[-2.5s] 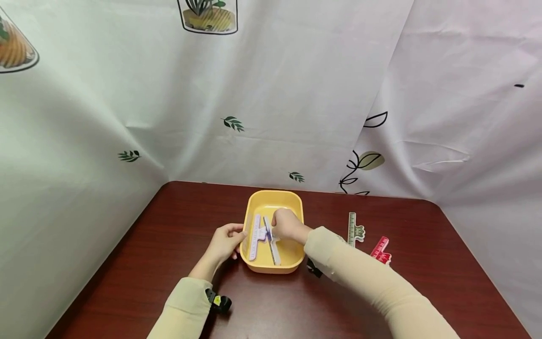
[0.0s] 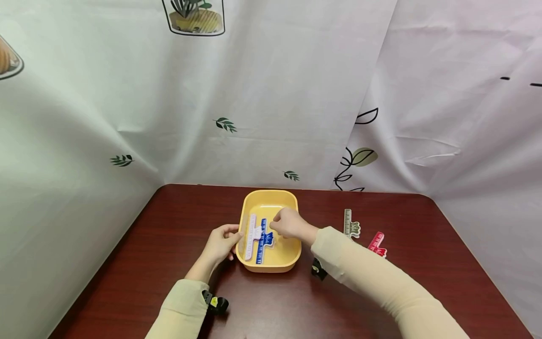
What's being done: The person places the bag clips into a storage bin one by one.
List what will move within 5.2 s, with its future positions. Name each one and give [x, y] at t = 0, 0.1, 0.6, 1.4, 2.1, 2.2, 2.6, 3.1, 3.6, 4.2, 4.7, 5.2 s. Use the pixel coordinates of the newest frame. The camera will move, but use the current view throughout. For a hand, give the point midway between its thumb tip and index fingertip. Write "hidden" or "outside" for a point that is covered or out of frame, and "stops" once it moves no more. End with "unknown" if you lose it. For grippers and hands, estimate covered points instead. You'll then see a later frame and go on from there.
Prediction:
right hand: [268, 228] [268, 226] [273, 222] [284, 218] [298, 217] [299, 217] [306, 218] [314, 219] [322, 219] [336, 215] [347, 215] [356, 219]

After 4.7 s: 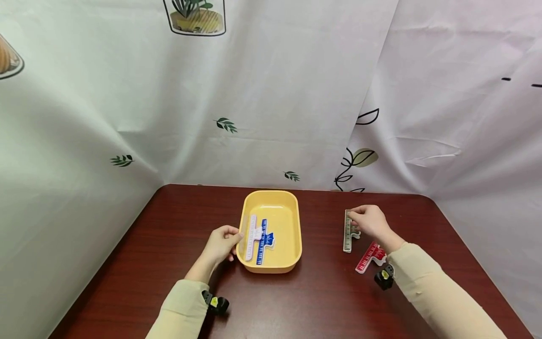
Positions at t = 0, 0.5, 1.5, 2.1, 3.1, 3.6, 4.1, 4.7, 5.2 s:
olive green bag clip: [349, 231] [349, 231] [354, 228] [349, 229] [349, 231] [346, 227] [344, 224] [353, 220] [343, 215]
right hand: [348, 215] [357, 219] [355, 232] [354, 232] [350, 229] [349, 228] [349, 225] [344, 226] [337, 227]

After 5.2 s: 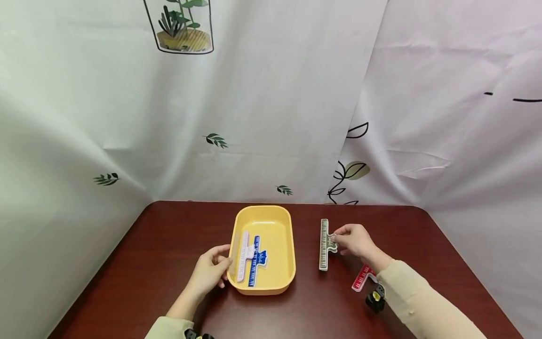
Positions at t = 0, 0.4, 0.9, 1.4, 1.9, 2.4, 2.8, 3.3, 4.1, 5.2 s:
olive green bag clip: [326, 244] [321, 243] [312, 241] [304, 241] [299, 241] [294, 243] [289, 246] [284, 247] [278, 247] [272, 252]
right hand: [330, 241] [326, 238] [317, 237] [309, 235] [303, 235] [296, 238] [291, 239] [285, 241] [278, 241] [272, 246]

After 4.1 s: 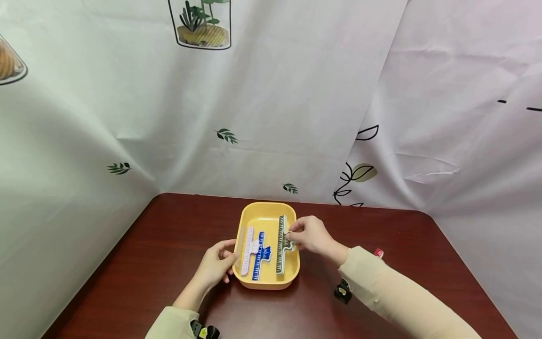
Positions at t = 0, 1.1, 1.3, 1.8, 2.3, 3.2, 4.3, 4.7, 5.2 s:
olive green bag clip: [283, 244] [277, 248] [277, 248] [276, 248] [273, 253] [271, 258] stops
right hand: [284, 238] [278, 242] [276, 242] [275, 243] [272, 245] [269, 255] [267, 250] [265, 246] [267, 242]

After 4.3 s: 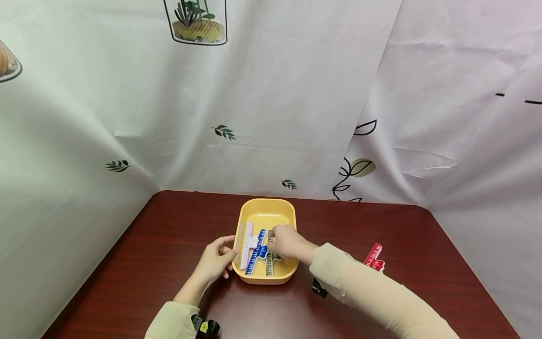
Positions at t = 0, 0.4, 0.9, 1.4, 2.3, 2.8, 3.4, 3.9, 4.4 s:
right hand: [265, 246] [263, 242] [265, 238] [272, 237] [285, 239] [291, 239] [298, 241] [304, 243] [309, 245]

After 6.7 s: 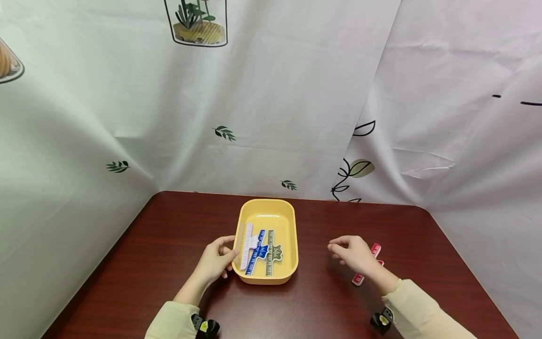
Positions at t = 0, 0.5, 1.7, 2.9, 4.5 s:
right hand: [327, 248] [333, 248] [361, 245] [382, 259] [377, 270]

